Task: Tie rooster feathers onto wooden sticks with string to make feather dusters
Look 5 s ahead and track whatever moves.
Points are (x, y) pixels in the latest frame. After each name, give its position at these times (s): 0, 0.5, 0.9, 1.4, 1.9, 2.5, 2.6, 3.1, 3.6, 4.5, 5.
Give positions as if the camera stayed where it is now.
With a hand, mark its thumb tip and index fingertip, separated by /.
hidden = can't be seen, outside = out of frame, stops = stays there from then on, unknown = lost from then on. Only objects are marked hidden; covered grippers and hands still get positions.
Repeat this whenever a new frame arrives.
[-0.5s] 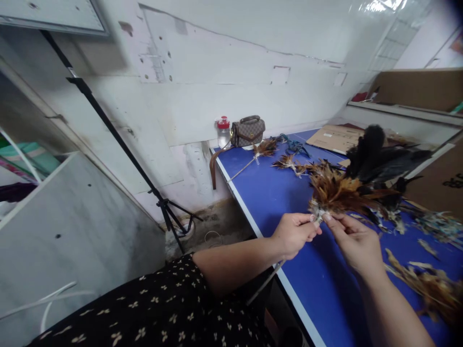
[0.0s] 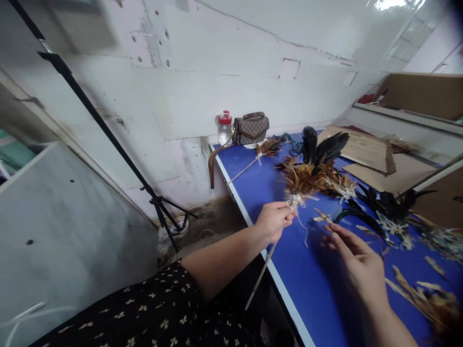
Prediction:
feather duster with brown and black feathers on a wooden stick: (294, 200) (264, 183) (263, 183) (296, 191) outside (443, 321) (440, 320) (418, 274) (396, 279) (407, 308) (385, 293)
left hand: (300, 209)/(295, 211) (269, 190)/(266, 192) (268, 189)/(265, 193) (297, 200)/(294, 202) outside outside/(442, 334) outside/(435, 334) (408, 280)/(413, 289) (387, 281)/(384, 286) (427, 320)/(433, 329) (426, 313)/(425, 322)
right hand: (331, 233)/(331, 226) (318, 192)/(317, 191) (300, 178)/(300, 179) (342, 216)/(347, 212) outside outside outside (451, 327)/(448, 316) (423, 309)/(403, 304) (449, 323)/(428, 330) unknown

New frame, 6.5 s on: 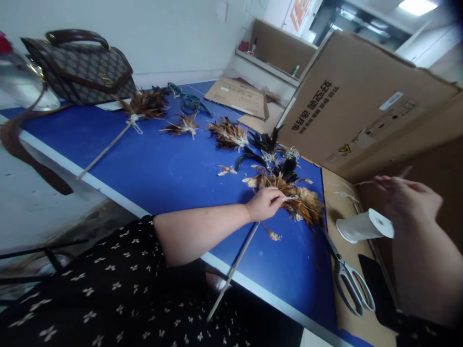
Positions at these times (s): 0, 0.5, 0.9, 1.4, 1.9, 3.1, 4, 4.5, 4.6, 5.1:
feather duster with brown and black feathers on a wooden stick: (268, 200) (268, 200) (269, 200) (271, 193) (270, 197) (258, 197) stops
length of white string: (365, 183) (349, 200) (335, 215) (314, 237) (315, 246) (305, 235) (306, 237) (306, 236) (305, 236) (302, 233)
left hand: (286, 199)/(286, 203) (285, 196)/(285, 200) (286, 195)/(285, 199) (286, 189)/(284, 192) (284, 195)/(282, 198) (323, 298)/(318, 287) (329, 322)/(309, 277) (324, 316)/(309, 279) (322, 315)/(306, 278) (326, 316)/(304, 276)

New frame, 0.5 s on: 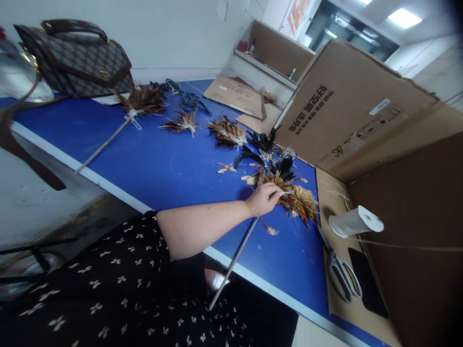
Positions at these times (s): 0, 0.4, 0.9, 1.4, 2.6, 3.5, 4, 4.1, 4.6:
feather duster with brown and black feathers on a wooden stick: (266, 197) (267, 197) (269, 191) (269, 194) (256, 195) stops
length of white string: (341, 197) (328, 211) (309, 231) (310, 240) (300, 231) (301, 233) (301, 232) (300, 231) (297, 229)
left hand: (283, 193)/(283, 197) (283, 192)/(282, 196) (284, 187)/(282, 190) (282, 192)/(279, 196) (317, 286)/(312, 277) (322, 307)/(304, 267) (317, 302)/(304, 270) (316, 301)/(302, 269) (319, 302)/(300, 267)

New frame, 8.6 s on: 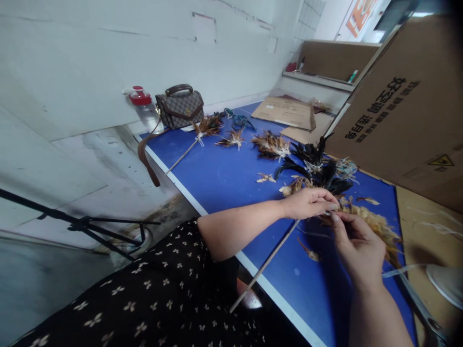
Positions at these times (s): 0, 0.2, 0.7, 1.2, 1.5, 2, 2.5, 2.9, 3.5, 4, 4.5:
length of white string: (322, 234) (322, 234) (322, 234) (322, 234) (322, 234) (322, 236) (321, 236) (321, 236) (333, 217) (326, 220) (328, 218)
left hand: (351, 210)/(337, 207) (349, 215)/(335, 210) (344, 218)/(331, 208) (346, 217)/(337, 211) (344, 218)/(334, 212) (346, 218)/(334, 211) (346, 220)/(332, 214) (345, 220)/(333, 213) (330, 214)/(322, 213) (337, 202)/(331, 210) (332, 210)/(327, 213)
right hand: (333, 218)/(332, 215) (334, 218)/(334, 215) (345, 215)/(345, 209) unknown

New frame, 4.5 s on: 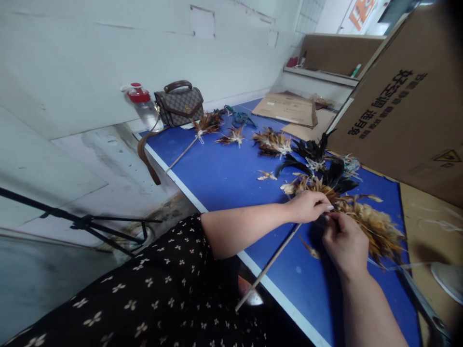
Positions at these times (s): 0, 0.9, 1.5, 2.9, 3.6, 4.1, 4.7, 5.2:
feather duster with brown and black feathers on a wooden stick: (308, 209) (309, 210) (310, 209) (312, 211) (313, 212) (315, 215) (312, 214) (318, 217)
left hand: (334, 207)/(329, 211) (332, 215)/(331, 218) (335, 213)/(330, 214) (332, 213)/(329, 216) (332, 213)/(331, 216) (339, 214)/(331, 212) (330, 215)/(330, 217) (346, 215)/(333, 213)
right hand: (328, 219)/(326, 217) (332, 212)/(332, 217) (333, 214)/(337, 204) (333, 217)/(333, 218) (332, 216)/(333, 215) (328, 216)/(330, 216) (334, 213)/(335, 215) (333, 211)/(338, 213)

